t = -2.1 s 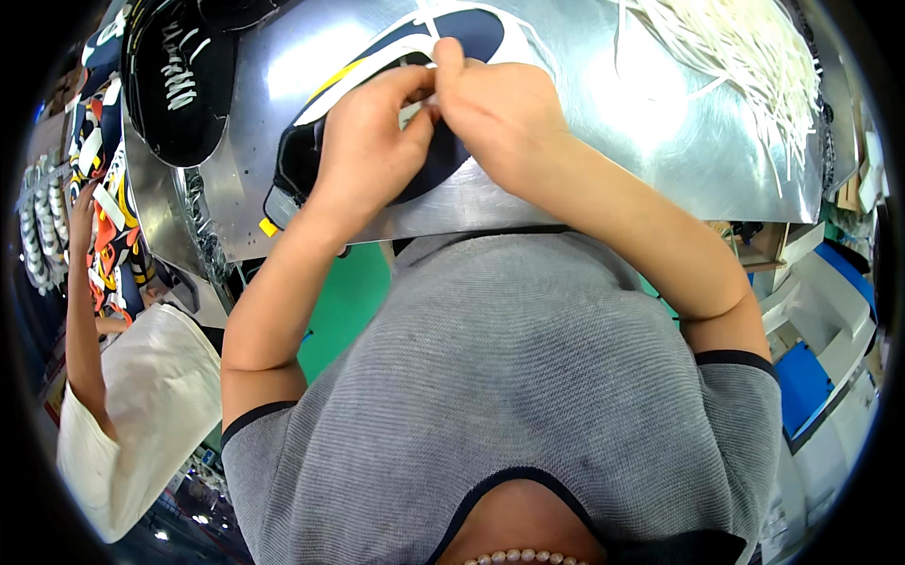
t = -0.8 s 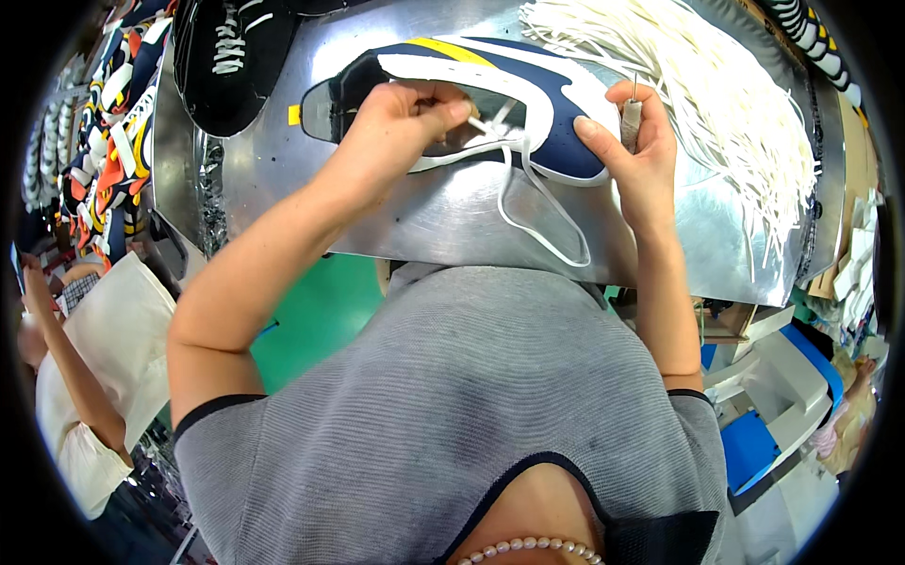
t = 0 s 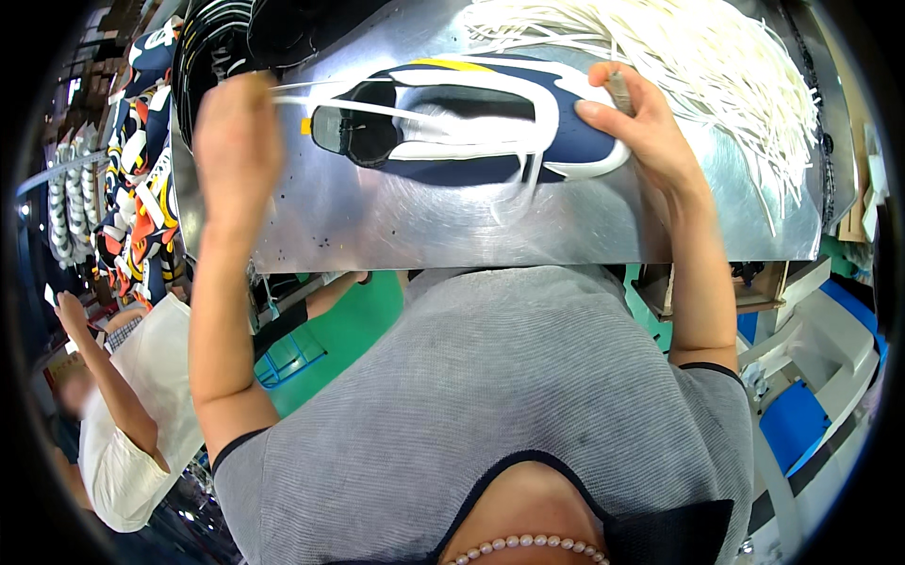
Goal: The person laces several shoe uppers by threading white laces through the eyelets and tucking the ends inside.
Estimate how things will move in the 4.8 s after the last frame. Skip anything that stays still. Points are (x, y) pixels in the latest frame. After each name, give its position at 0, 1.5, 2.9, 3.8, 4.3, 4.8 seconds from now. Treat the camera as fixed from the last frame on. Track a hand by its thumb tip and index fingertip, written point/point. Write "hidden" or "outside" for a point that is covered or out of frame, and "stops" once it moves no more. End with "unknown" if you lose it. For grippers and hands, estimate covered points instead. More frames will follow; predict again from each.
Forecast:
navy, white and yellow shoe upper: (467, 120) (451, 136) (460, 134) (463, 134) (456, 141) (452, 119)
white shoelace: (417, 116) (504, 139) (502, 132) (501, 124) (490, 134) (499, 98)
gray-handled lacing hook tool: (618, 89) (527, 110) (514, 79) (523, 70) (528, 66) (520, 162)
left hand: (261, 99)/(259, 92) (487, 104)/(475, 98) (485, 122)/(481, 107) (480, 121)/(477, 125) (399, 189)/(388, 168) (475, 154)/(463, 148)
right hand: (576, 106)/(585, 85) (500, 124)/(518, 93) (511, 85)/(514, 70) (512, 78)/(522, 61) (518, 69)/(528, 50) (526, 170)/(529, 148)

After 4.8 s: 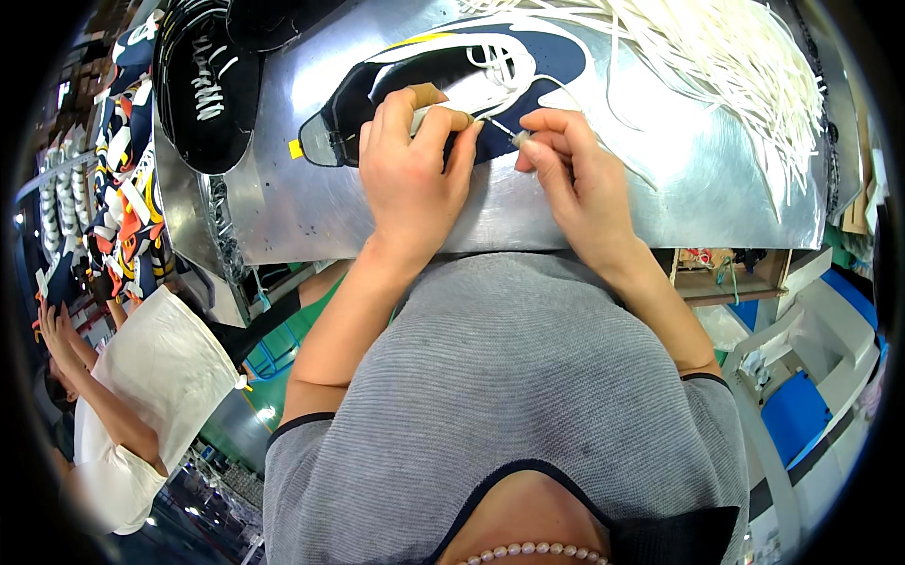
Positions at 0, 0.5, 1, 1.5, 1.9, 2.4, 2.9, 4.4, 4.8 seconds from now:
navy, white and yellow shoe upper: (445, 93) (441, 95) (443, 96) (442, 115) (435, 130) (430, 135) (439, 120) (392, 26) (423, 87)
white shoelace: (496, 71) (497, 71) (483, 80) (490, 159) (490, 124) (469, 132) (451, 127) (465, 31) (476, 64)
gray-handled lacing hook tool: (519, 138) (511, 131) (487, 116) (486, 118) (492, 52) (489, 79) hidden (525, 52) (537, 84)
left hand: (471, 130)/(458, 123) (469, 120)/(442, 106) (481, 150)/(474, 130) (470, 171)/(456, 158) (470, 158)/(404, 64) (450, 121)/(411, 82) (439, 130)/(424, 79) (453, 85)/(422, 66) (451, 107)/(445, 75)
right hand: (526, 147)/(529, 124) (515, 136)/(520, 117) (489, 127)/(504, 111) (479, 130)/(471, 113) (454, 69)/(454, 61) (477, 95)/(489, 83) (464, 107)/(474, 95) (474, 78)/(478, 78) (491, 107)/(500, 103)

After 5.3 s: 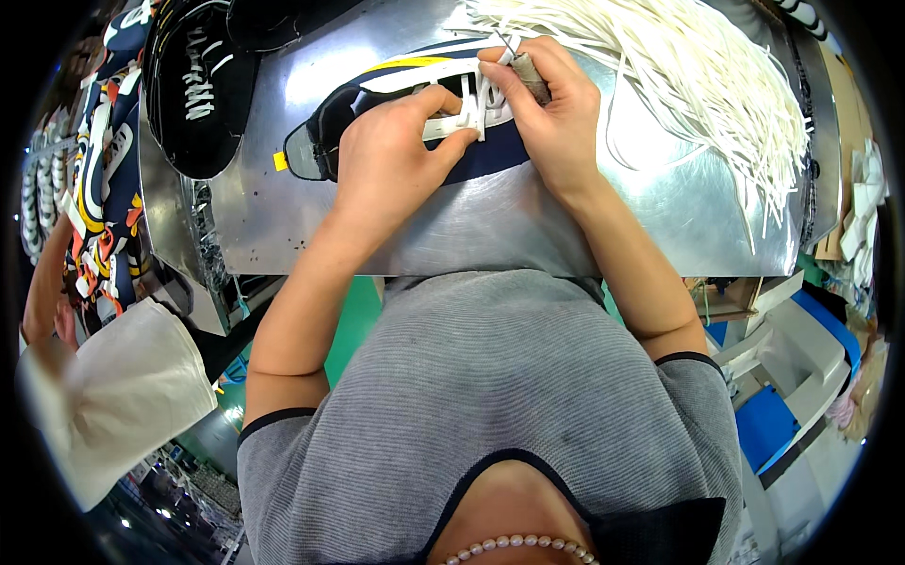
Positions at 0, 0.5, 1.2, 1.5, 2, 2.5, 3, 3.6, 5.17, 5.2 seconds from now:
navy, white and yellow shoe upper: (428, 116) (429, 114) (435, 110) (435, 112) (431, 128) (427, 146) (437, 144) (419, 153) (433, 139) (432, 138)
white shoelace: (484, 99) (487, 94) (499, 103) (494, 108) (492, 141) (469, 176) (499, 150) (440, 149) (478, 129) (480, 128)
gray-handled lacing hook tool: (527, 73) (538, 69) (520, 146) (510, 140) (583, 123) (465, 130) (480, 118) (506, 96) (536, 97) (548, 88)
left hand: (467, 140)/(451, 112) (475, 133)/(449, 111) (479, 130)/(449, 120) (480, 147)/(457, 131) (460, 170)/(450, 162) (449, 177)/(447, 171) (461, 184)/(454, 173) (417, 107)/(413, 93) (445, 119)/(404, 68) (446, 124)/(409, 70)
right hand: (486, 70)/(491, 58) (495, 67)/(502, 51) (519, 152)/(538, 128) (507, 144)/(526, 128) (561, 136)/(557, 98) (488, 156)/(485, 131) outside (453, 141)/(463, 141) (503, 99)/(508, 87) (515, 91)/(518, 80)

